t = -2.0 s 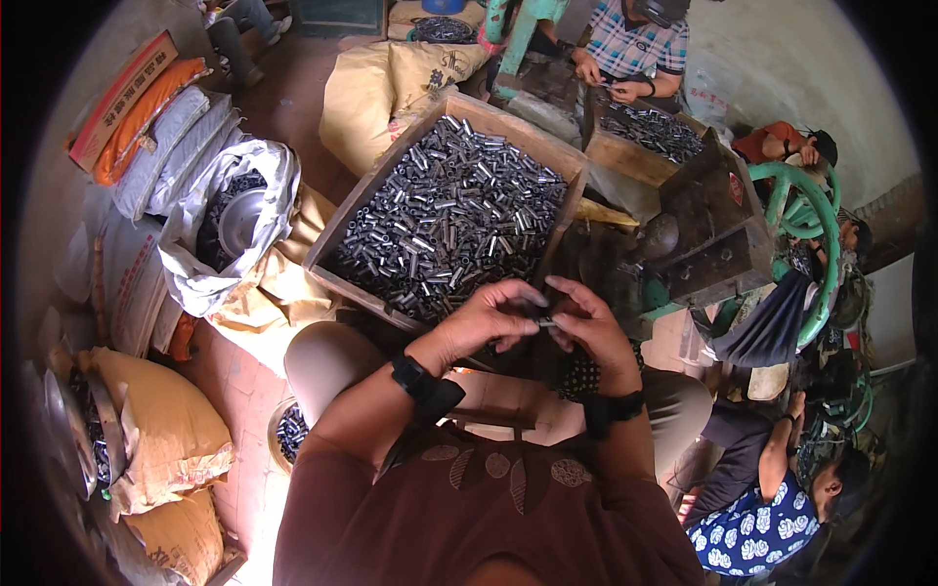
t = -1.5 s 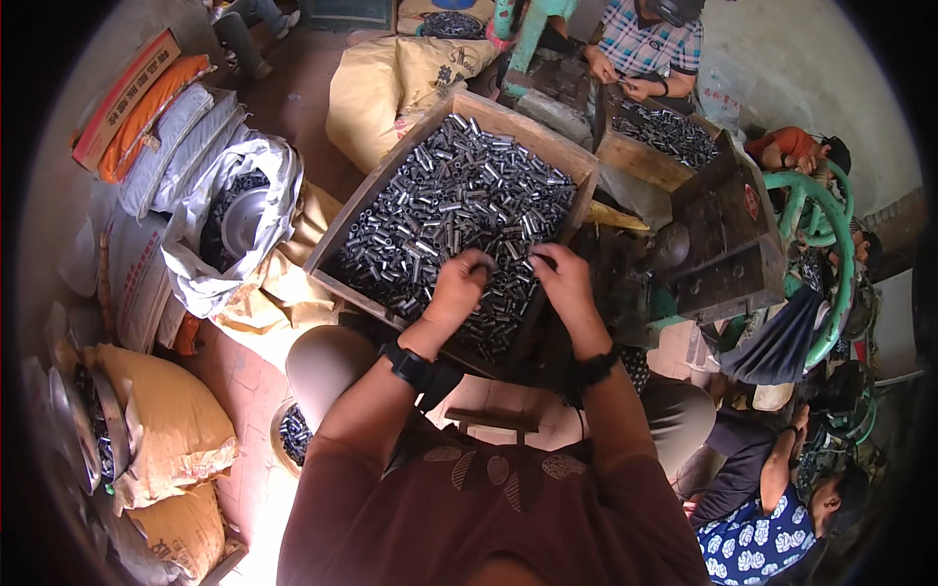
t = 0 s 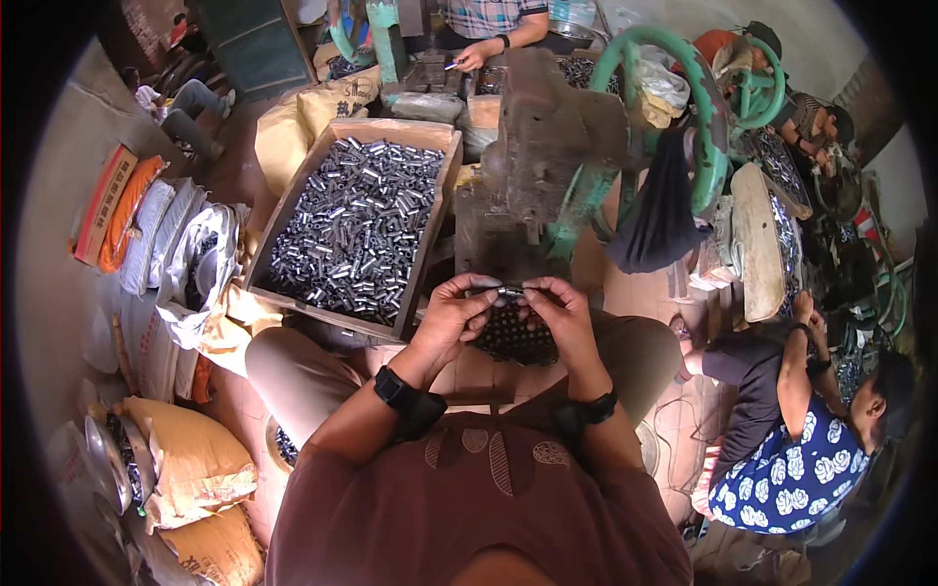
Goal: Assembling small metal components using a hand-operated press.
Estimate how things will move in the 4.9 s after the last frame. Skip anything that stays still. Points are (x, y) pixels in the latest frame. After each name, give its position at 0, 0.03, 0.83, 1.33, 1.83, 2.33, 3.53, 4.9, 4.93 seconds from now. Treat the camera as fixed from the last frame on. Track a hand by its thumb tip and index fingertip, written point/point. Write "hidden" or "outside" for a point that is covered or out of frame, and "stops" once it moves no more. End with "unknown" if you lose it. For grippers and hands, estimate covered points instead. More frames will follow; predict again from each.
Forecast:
small cylindrical metal component: (509, 292) (512, 292) (516, 306) (481, 218) (495, 218) hidden hidden hidden hidden
left hand: (491, 296)/(495, 284) (493, 296)/(497, 285) (505, 309)/(504, 302) (472, 223)/(473, 220) (495, 218)/(492, 214) (461, 222)/(459, 208) (402, 281)/(399, 266) (393, 263)/(395, 258) (395, 268)/(397, 261)
right hand: (529, 293)/(523, 288) (531, 293)/(526, 288) (534, 303)/(530, 296) (670, 222)/(699, 212) (700, 159)/(722, 154) (706, 145)/(725, 144) (401, 238)/(406, 224) (421, 256)/(422, 245) (421, 262)/(420, 244)

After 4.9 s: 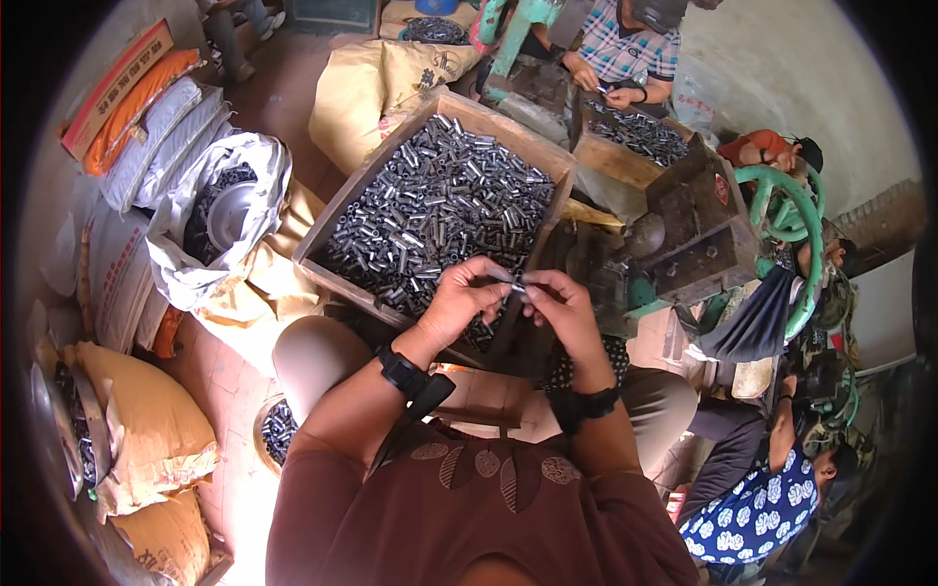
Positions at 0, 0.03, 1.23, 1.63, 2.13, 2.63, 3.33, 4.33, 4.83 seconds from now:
small cylindrical metal component: (516, 287) (517, 294) hidden hidden hidden hidden hidden hidden (561, 261)
small cylindrical metal component: hidden hidden hidden (497, 270) (567, 307) (610, 343) (608, 341) (569, 256) hidden
left hand: (505, 286)/(506, 281) (509, 294)/(511, 286) (441, 304)/(441, 296) (475, 288)/(466, 276) (551, 312)/(558, 306) (601, 343)/(602, 337) (594, 337)/(590, 332) (571, 257)/(569, 255) (552, 257)/(546, 241)
right hand: (533, 287)/(530, 273) (536, 295)/(532, 274) (460, 288)/(459, 274) (490, 282)/(497, 267) (582, 310)/(577, 306) (624, 344)/(617, 344) (634, 343)/(632, 340) (791, 278)/(783, 280) (783, 288)/(780, 289)

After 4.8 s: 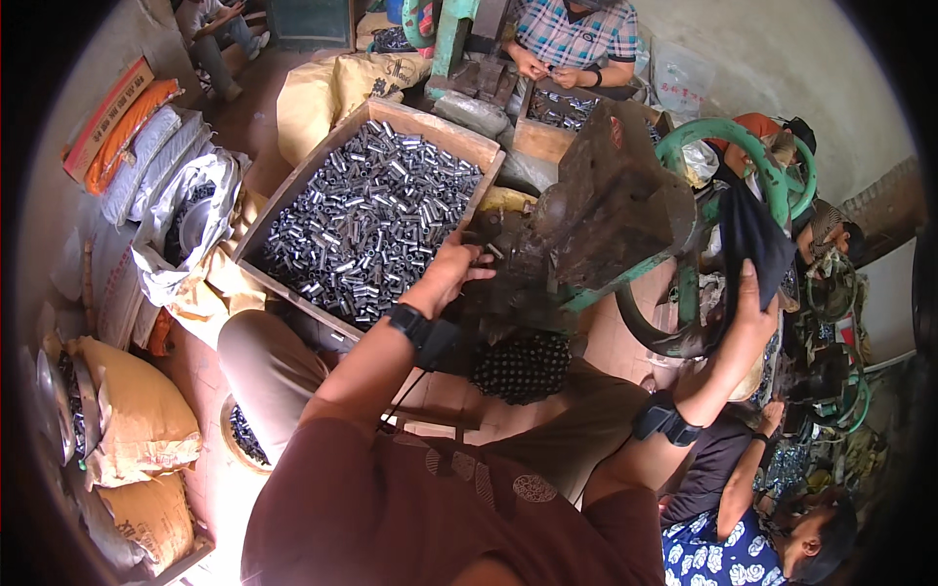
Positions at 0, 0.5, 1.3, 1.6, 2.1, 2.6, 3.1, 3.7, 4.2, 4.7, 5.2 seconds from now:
small cylindrical metal component: hidden hidden hidden hidden hidden (392, 266) (399, 265) (405, 264) (421, 299) hidden hidden
left hand: (481, 248)/(479, 232) (499, 247)/(496, 244) (499, 248)/(495, 242) (405, 275)/(407, 259) (380, 295)/(379, 283) (380, 257)/(376, 247) (385, 256)/(387, 255) (391, 262)/(392, 259) (414, 298)/(417, 291) (351, 243)/(360, 244) (356, 279)/(351, 271)
right hand: (747, 262)/(749, 267) (744, 275)/(741, 276) (719, 292)/(723, 294) (705, 311)/(737, 315) (402, 285)/(392, 275) (403, 292)/(411, 279) (412, 268)/(410, 248) (424, 264)/(422, 258) (429, 305)/(430, 266) (385, 278)/(388, 266) (384, 280)/(380, 264)

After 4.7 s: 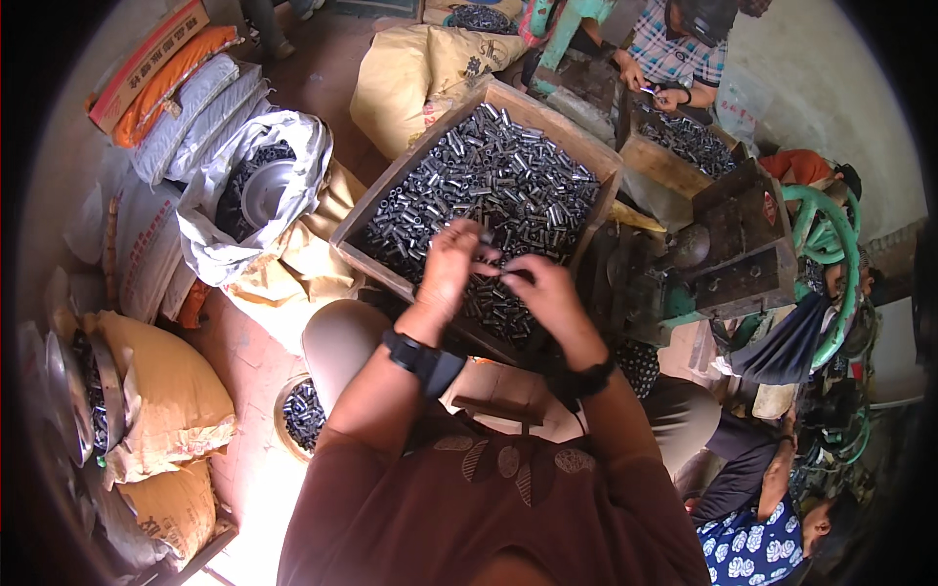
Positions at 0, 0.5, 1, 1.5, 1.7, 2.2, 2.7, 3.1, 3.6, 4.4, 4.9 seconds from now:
small cylindrical metal component: hidden (492, 267) (591, 306) (636, 347) (638, 350) (610, 329) (612, 262) (613, 259) hidden hidden hidden
left hand: (481, 239)/(490, 241) (465, 274)/(459, 263) (567, 301)/(563, 294) (626, 345)/(629, 341) (631, 351)/(632, 348) (610, 328)/(606, 323) (603, 260)/(603, 257) (613, 259)/(611, 256) (592, 258)/(589, 241) (605, 265)/(603, 250) (505, 293)/(499, 279)
right hand: (511, 280)/(513, 266) (499, 279)/(496, 262) (604, 309)/(599, 303) (649, 353)/(646, 346) (649, 357)/(647, 349) (710, 368)/(714, 362) (781, 338)/(791, 334) (810, 319)/(816, 318) (821, 313)/(826, 312) (810, 331)/(820, 336) (535, 261)/(540, 252)

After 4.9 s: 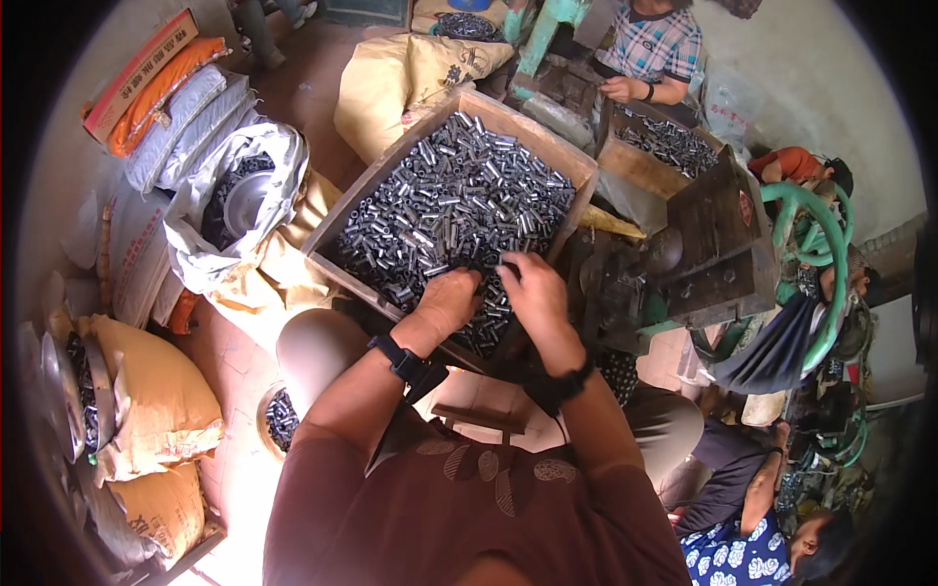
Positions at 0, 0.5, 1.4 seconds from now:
small cylindrical metal component: hidden (484, 254) (509, 281)
left hand: (477, 301)/(471, 287) (475, 259)/(472, 256) (496, 278)/(496, 275)
right hand: (503, 269)/(509, 259) (486, 260)/(496, 256) (522, 282)/(523, 280)

